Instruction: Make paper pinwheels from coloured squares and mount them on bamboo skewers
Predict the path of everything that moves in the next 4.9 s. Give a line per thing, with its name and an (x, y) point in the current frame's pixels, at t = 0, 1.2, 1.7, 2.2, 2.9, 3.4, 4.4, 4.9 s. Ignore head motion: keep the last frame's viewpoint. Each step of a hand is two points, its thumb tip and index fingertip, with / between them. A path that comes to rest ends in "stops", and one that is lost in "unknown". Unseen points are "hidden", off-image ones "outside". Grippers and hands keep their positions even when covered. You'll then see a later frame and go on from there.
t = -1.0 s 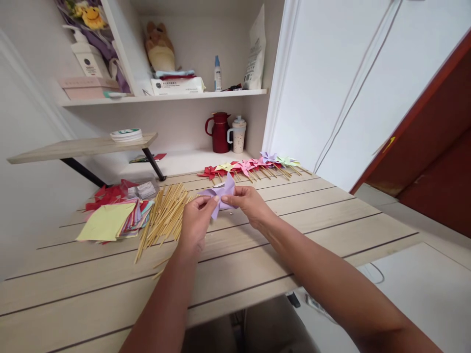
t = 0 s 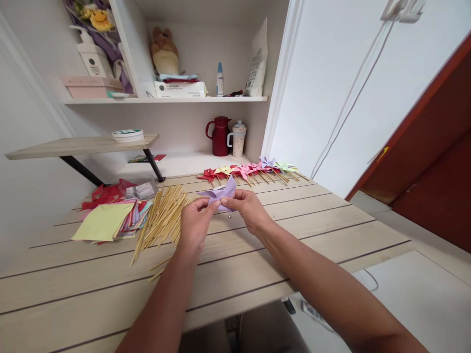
purple paper pinwheel: (222, 195) (206, 198) (207, 192) (206, 193) stops
left hand: (223, 201)/(220, 202) (208, 199)/(200, 202) (210, 196)/(203, 196) (208, 196)/(202, 198) (203, 199)/(200, 197) (208, 198)/(202, 200) stops
right hand: (219, 200)/(223, 202) (228, 205)/(230, 205) (235, 215)/(233, 212) (228, 217)/(228, 218) (231, 216)/(230, 216) (232, 218)/(230, 220) (229, 217)/(227, 214) (232, 214)/(229, 215)

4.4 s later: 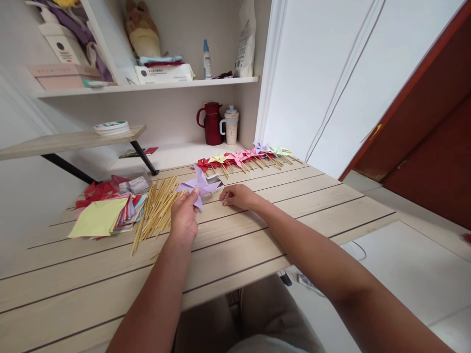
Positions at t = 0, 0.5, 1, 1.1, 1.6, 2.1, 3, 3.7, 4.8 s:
small metal pin: (223, 204) (223, 204) (224, 207) (224, 207) (222, 206) (222, 205) (221, 206) (220, 205) (228, 176)
right hand: (224, 205)/(222, 202) (227, 202)/(224, 203) (226, 210)/(225, 205) (226, 209)/(224, 206) (227, 208)/(224, 207) (228, 208)/(223, 206) (227, 208)/(223, 206) (224, 209)/(221, 206) (227, 176)/(229, 178)

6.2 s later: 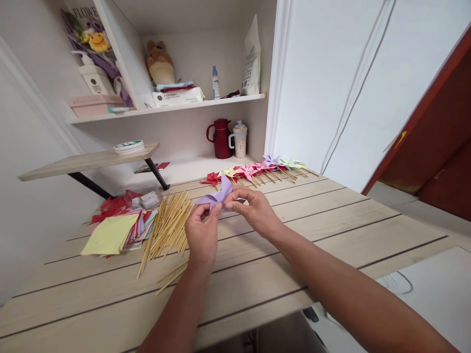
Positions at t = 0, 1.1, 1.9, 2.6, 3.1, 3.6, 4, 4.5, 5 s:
purple paper pinwheel: (219, 196) (203, 203) (208, 204) (215, 198) (220, 196) stops
left hand: (220, 204)/(219, 206) (205, 206)/(202, 208) (212, 204)/(206, 208) (215, 203)/(214, 207) (217, 204)/(217, 207) stops
right hand: (224, 204)/(227, 208) (230, 230)/(225, 231) (234, 226)/(231, 229) (225, 208)/(228, 208) stops

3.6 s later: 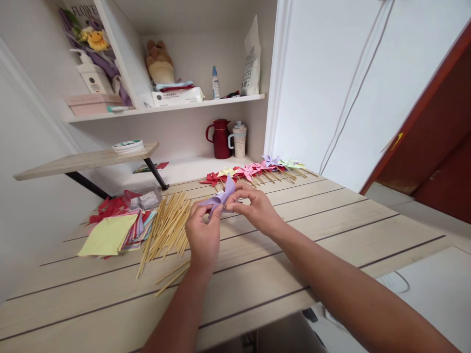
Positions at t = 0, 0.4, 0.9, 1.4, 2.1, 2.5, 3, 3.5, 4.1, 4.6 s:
purple paper pinwheel: (222, 197) (222, 196) (222, 196) (221, 195) (220, 193) (218, 201) (203, 206) (210, 203) stops
small metal pin: hidden hidden hidden hidden hidden (224, 234) hidden hidden (230, 244) (231, 236)
left hand: (219, 205)/(220, 207) (219, 205)/(219, 207) (219, 205)/(219, 206) (218, 204)/(218, 206) (219, 205)/(221, 206) (220, 211)/(221, 213) (200, 207)/(201, 215) (207, 207)/(206, 212) stops
right hand: (225, 207)/(228, 207) (226, 207)/(228, 207) (225, 206)/(229, 209) (224, 205)/(227, 206) (223, 203)/(233, 203) (223, 210)/(226, 209) (229, 348)/(202, 333) (246, 321)/(226, 295) (231, 245)/(234, 245) (239, 229)/(233, 230)

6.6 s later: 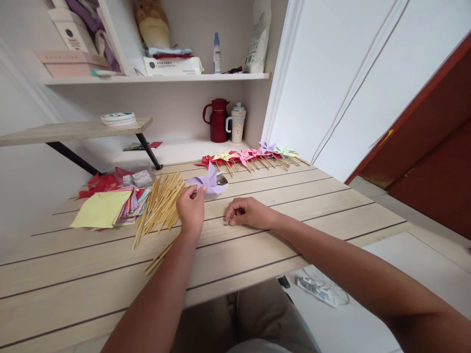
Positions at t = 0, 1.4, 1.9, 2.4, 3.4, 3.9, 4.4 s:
purple paper pinwheel: (208, 182) hidden (207, 181) (207, 175) (214, 175) stops
small metal pin: (225, 224) (220, 223) (222, 200) (217, 183) hidden hidden hidden
right hand: (228, 226)/(227, 222) (223, 225)/(220, 224) (221, 203)/(222, 202) (217, 182)/(219, 183) (220, 185)/(222, 186) stops

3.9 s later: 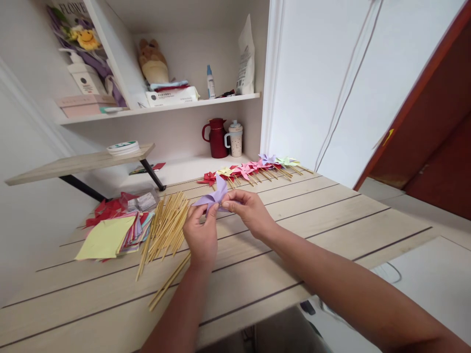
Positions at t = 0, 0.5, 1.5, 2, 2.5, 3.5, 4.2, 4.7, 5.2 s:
right hand: (221, 204)/(224, 206) (220, 204)/(223, 205) (218, 203)/(219, 197) (218, 201)/(220, 202) (218, 200)/(224, 202) (219, 202)/(222, 202) (219, 203)/(223, 202) (219, 202)/(224, 200) (221, 204)/(228, 203)

